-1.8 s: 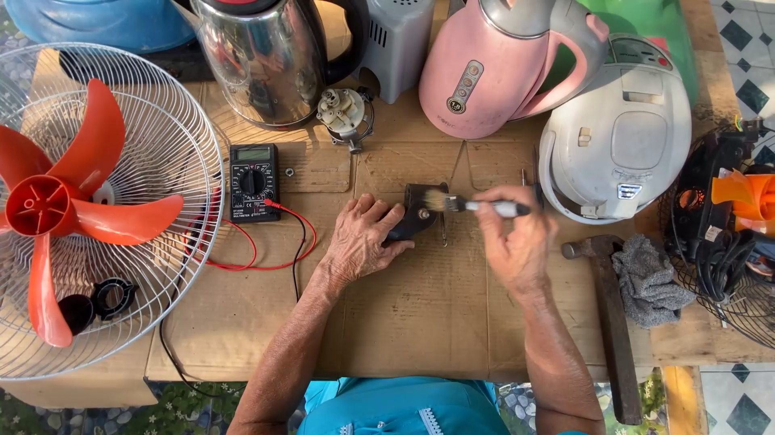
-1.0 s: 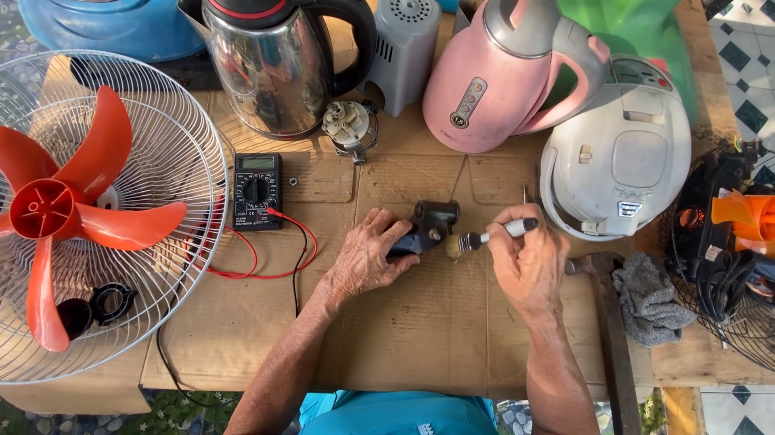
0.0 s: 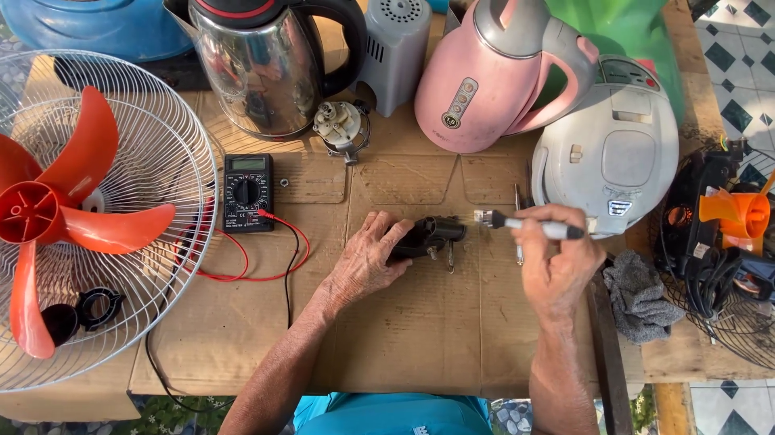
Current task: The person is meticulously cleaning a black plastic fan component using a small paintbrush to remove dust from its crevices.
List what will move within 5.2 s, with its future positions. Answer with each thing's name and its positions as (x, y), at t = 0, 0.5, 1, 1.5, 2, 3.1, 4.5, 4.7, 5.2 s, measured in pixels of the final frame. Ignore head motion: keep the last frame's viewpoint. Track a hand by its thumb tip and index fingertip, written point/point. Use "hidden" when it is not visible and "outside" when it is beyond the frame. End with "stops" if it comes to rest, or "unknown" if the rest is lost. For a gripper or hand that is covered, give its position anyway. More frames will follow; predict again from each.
small grey-handled paintbrush: (521, 224) (504, 221) (453, 214) (486, 186) (494, 224) (519, 271) (481, 232) (467, 219) (493, 197)
left hand: (406, 264)/(411, 226) (406, 266)/(410, 228) (407, 264)/(405, 232) (403, 264)/(399, 235) (387, 248)/(390, 230) (378, 239)/(388, 227) (390, 248)/(389, 232) stops
right hand: (535, 219)/(533, 218) (520, 213)/(519, 211) (456, 206)/(458, 205) (487, 178)/(490, 179) (506, 218)/(507, 217) (539, 282)/(541, 280) (489, 227)/(490, 231) (470, 214)/(471, 214) (500, 187)/(502, 189)

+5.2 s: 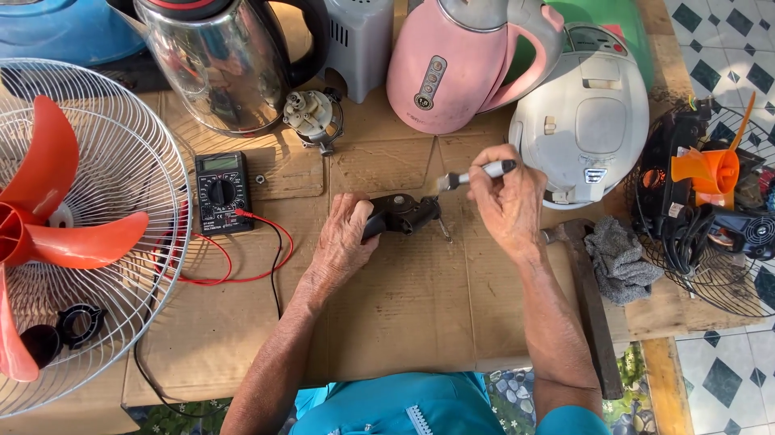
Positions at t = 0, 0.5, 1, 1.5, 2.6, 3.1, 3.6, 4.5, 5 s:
black plastic fan neck joint: (396, 214) (395, 216) (397, 217) (396, 217) (392, 216) (395, 216) (394, 209) (379, 213) (375, 205)
small grey-handled paintbrush: (469, 176) (428, 169) (431, 177) (438, 164) (511, 218) (484, 276) (504, 254) (451, 242) (455, 224)
left hand: (373, 236)/(367, 218) (374, 239)/(366, 216) (377, 244)/(364, 217) (379, 237)/(365, 213) (377, 237)/(372, 201) (376, 234)/(371, 204) (380, 235)/(366, 206) (354, 198)/(362, 210) (371, 227)/(358, 191)
right hand: (474, 166)/(477, 168) (431, 162)/(429, 163) (433, 171)/(432, 171) (436, 155)/(437, 154) (515, 214)/(514, 214) (499, 281)/(497, 276) (515, 265)/(515, 263) (453, 240)/(453, 238) (463, 220)/(464, 220)

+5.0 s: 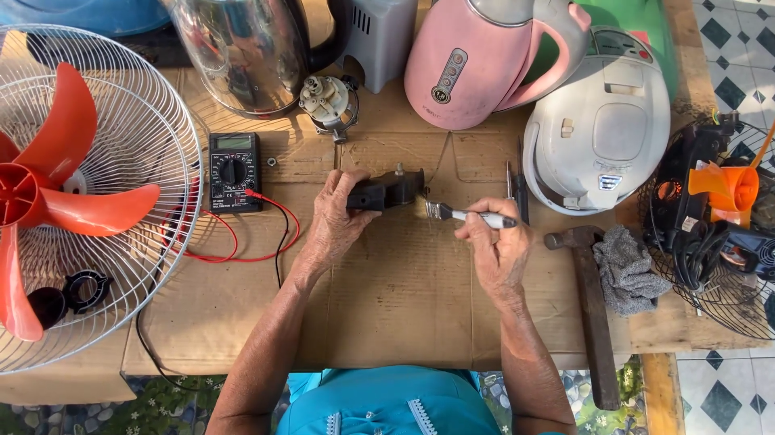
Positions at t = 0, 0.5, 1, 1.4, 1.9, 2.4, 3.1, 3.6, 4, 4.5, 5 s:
small grey-handled paintbrush: (463, 215) (484, 199) (481, 196) (462, 223) (419, 254) (420, 261) (471, 230) (468, 227) (456, 251) (481, 230) (457, 230)
left hand: (378, 214)/(368, 176) (383, 205)/(363, 182) (378, 195)/(359, 174) (373, 194)/(358, 177) (375, 199)/(359, 184) (379, 203)/(363, 185) stops
right hand: (471, 212)/(472, 212) (493, 201)/(493, 200) (493, 191)/(494, 189) (467, 219)/(466, 221) (417, 269)/(418, 264) (410, 274)/(422, 276) (470, 236)/(481, 239) (465, 236)/(476, 237) (456, 261)/(466, 262) (482, 232)/(489, 237) (452, 239)/(461, 238)

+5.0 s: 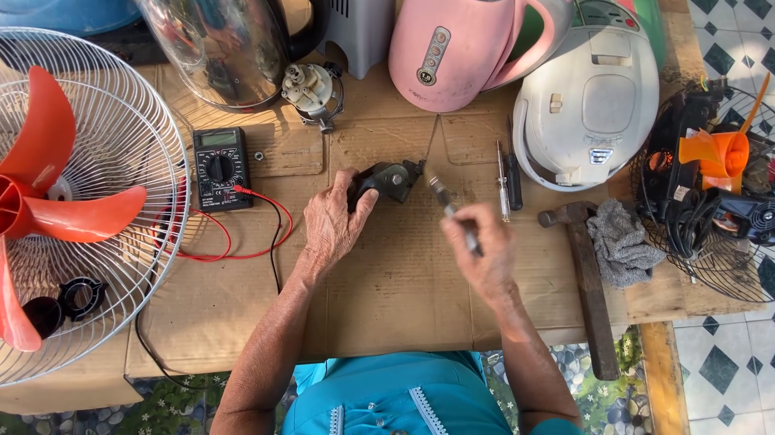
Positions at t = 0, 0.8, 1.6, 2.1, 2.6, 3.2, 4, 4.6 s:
small grey-handled paintbrush: (451, 211) (456, 205) (443, 209) (432, 233) (429, 219) (420, 218) (426, 216) (531, 296)
right hand: (445, 221)/(455, 220) (448, 217)/(459, 215) (437, 221)/(448, 223) (430, 247)/(438, 248) (422, 233)/(433, 235) (411, 231)/(422, 234) (420, 231)/(430, 231) (543, 307)/(539, 307)

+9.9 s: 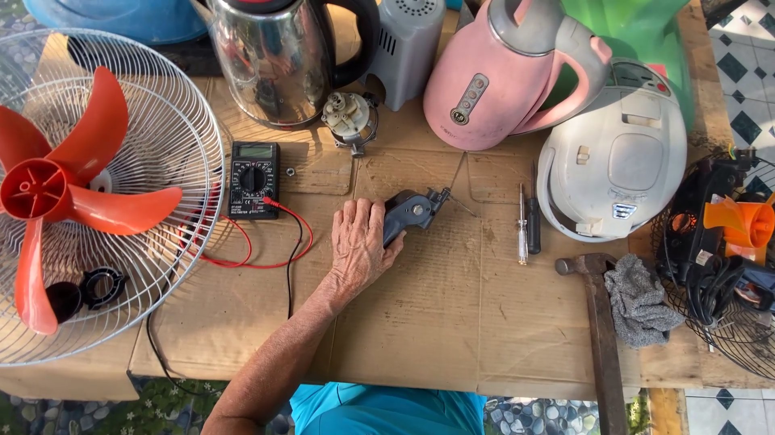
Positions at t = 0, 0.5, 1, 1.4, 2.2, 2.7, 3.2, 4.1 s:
small grey-handled paintbrush: hidden (572, 363) (443, 210) (442, 211) (450, 207) (461, 210) (476, 203) (482, 221)
left hand: (400, 236)/(382, 205) (400, 232)/(380, 208) (400, 238)/(381, 204) (399, 237)/(382, 205) (401, 228)/(387, 189) stops

